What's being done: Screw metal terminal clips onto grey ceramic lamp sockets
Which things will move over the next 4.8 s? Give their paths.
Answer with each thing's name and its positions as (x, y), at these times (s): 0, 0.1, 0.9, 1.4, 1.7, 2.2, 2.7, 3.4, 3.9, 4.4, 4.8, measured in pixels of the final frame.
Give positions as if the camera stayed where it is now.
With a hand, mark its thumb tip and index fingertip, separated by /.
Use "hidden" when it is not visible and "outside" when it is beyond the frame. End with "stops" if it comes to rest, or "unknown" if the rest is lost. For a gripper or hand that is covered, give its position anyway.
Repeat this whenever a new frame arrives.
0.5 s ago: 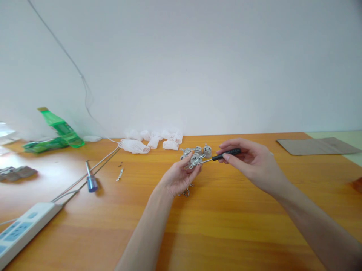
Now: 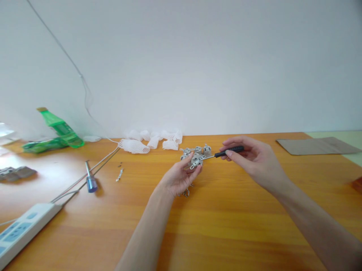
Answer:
grey ceramic lamp socket: (196, 161) (197, 161) (198, 162) (182, 159) (182, 159) (183, 158) (192, 161) (194, 162) (205, 165) (208, 167) (208, 167)
black-handled screwdriver: (223, 153) (223, 154) (223, 156) (206, 173) (201, 180) (203, 176) (221, 180) (220, 193) (235, 153) stops
small metal screw: hidden hidden hidden hidden hidden hidden (211, 213) (214, 214) (213, 164) hidden hidden
left hand: (193, 154)/(196, 156) (193, 155)/(197, 155) (196, 156)/(198, 155) (179, 153)/(182, 153) (178, 152)/(181, 152) (180, 152)/(183, 152) (187, 154)/(190, 154) (189, 155)/(192, 156) (201, 157)/(204, 161) (204, 159)/(210, 165) (204, 159)/(210, 165)
right hand: (226, 153)/(224, 146) (226, 153)/(224, 146) (227, 156)/(220, 149) (210, 173)/(206, 172) (202, 183)/(197, 184) (203, 179)/(198, 178) (223, 176)/(217, 176) (222, 189)/(214, 192) (238, 152)/(234, 148) stops

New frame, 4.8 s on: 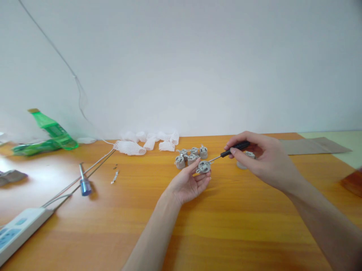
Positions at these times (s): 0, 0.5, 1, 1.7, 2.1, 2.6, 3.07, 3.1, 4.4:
grey ceramic lamp socket: (204, 168) (203, 167) (202, 166) (201, 163) (196, 159) (196, 156) stops
black-handled screwdriver: (228, 152) (228, 154) (229, 154) (223, 157) stops
left hand: (200, 160)/(206, 167) (199, 160)/(204, 165) (197, 159)/(203, 164) (197, 157)/(198, 157) (193, 153)/(197, 153) stops
right hand: (232, 151)/(227, 148) (233, 154)/(226, 151) (233, 155)/(226, 150) (223, 159)/(219, 156) (219, 159)/(212, 153) (221, 154)/(217, 151) (218, 156)/(214, 149) stops

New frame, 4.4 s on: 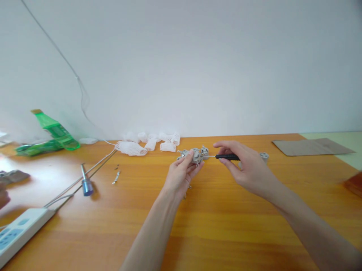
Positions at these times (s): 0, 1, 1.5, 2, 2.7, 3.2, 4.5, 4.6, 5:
grey ceramic lamp socket: (196, 157) (199, 158) (199, 158) (197, 158) (199, 158) (201, 159) (202, 152) (207, 156) (218, 159)
left hand: (194, 151)/(199, 153) (195, 152)/(200, 153) (196, 152)/(200, 155) (195, 153)/(200, 154) (198, 153)/(200, 154) (199, 153)/(201, 156) (212, 158)/(208, 158) (216, 164)/(214, 159) (220, 166)/(220, 162)
right hand: (222, 158)/(215, 148) (225, 154)/(219, 145) (222, 154)/(216, 148) (222, 156)/(216, 147) (223, 156)/(218, 148) (223, 156)/(218, 148) (218, 161)/(209, 161) (218, 162)/(209, 161) (218, 163)/(210, 165)

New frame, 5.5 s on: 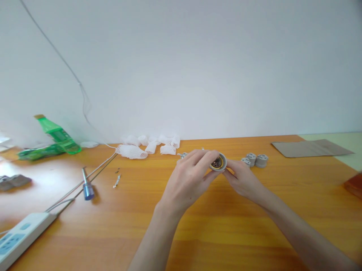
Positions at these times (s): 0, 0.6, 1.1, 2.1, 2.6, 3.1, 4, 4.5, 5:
left hand: (218, 169)/(220, 162) (219, 168)/(219, 166) (220, 169)/(222, 164) (221, 168)/(222, 167) (223, 170)/(221, 163) (221, 169)/(222, 168) stops

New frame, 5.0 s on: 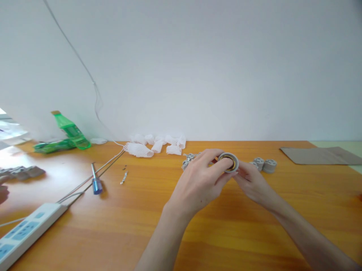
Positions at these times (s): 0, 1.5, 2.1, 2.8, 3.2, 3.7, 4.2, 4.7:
grey ceramic lamp socket: (229, 163) (228, 163) (230, 164) (206, 153) (202, 152) (204, 152) (224, 158) (226, 158)
left hand: (230, 172)/(233, 172) (232, 173)/(232, 172) (228, 172)/(233, 169) (214, 151)/(212, 158) (203, 148)/(207, 151) (209, 150)/(211, 155) (229, 168)/(229, 160) (232, 169)/(233, 166)
right hand: (225, 170)/(220, 171) (226, 170)/(220, 171) (225, 170)/(220, 171) (225, 165)/(215, 163) (226, 164)/(215, 164) (225, 162)/(214, 162) (224, 166)/(218, 166) (227, 165)/(224, 169)

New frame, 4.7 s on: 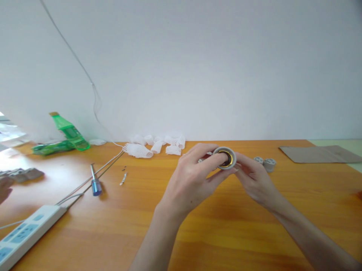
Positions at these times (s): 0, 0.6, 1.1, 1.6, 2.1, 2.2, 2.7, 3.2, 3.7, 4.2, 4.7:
grey ceramic lamp socket: (225, 158) (218, 154) (223, 157) (224, 158) (225, 157) (226, 158) (214, 152) (204, 148) (202, 149) (198, 149) (198, 149)
left hand: (231, 168)/(232, 165) (226, 164)/(225, 160) (227, 166)/(227, 164) (225, 166)/(228, 162) (227, 166)/(228, 161) (228, 166)/(229, 161) (225, 163)/(222, 160) (208, 147)/(210, 152) (206, 145)/(207, 150) (202, 145)/(204, 148) (203, 146)/(203, 147)
right hand: (226, 165)/(224, 169) (227, 165)/(223, 161) (226, 165)/(224, 162) (225, 166)/(223, 163) (225, 166)/(222, 164) (225, 166)/(223, 164) (226, 165)/(222, 162) (229, 163)/(215, 158) (230, 164)/(222, 161) (230, 161)/(231, 154) (232, 157)/(232, 149)

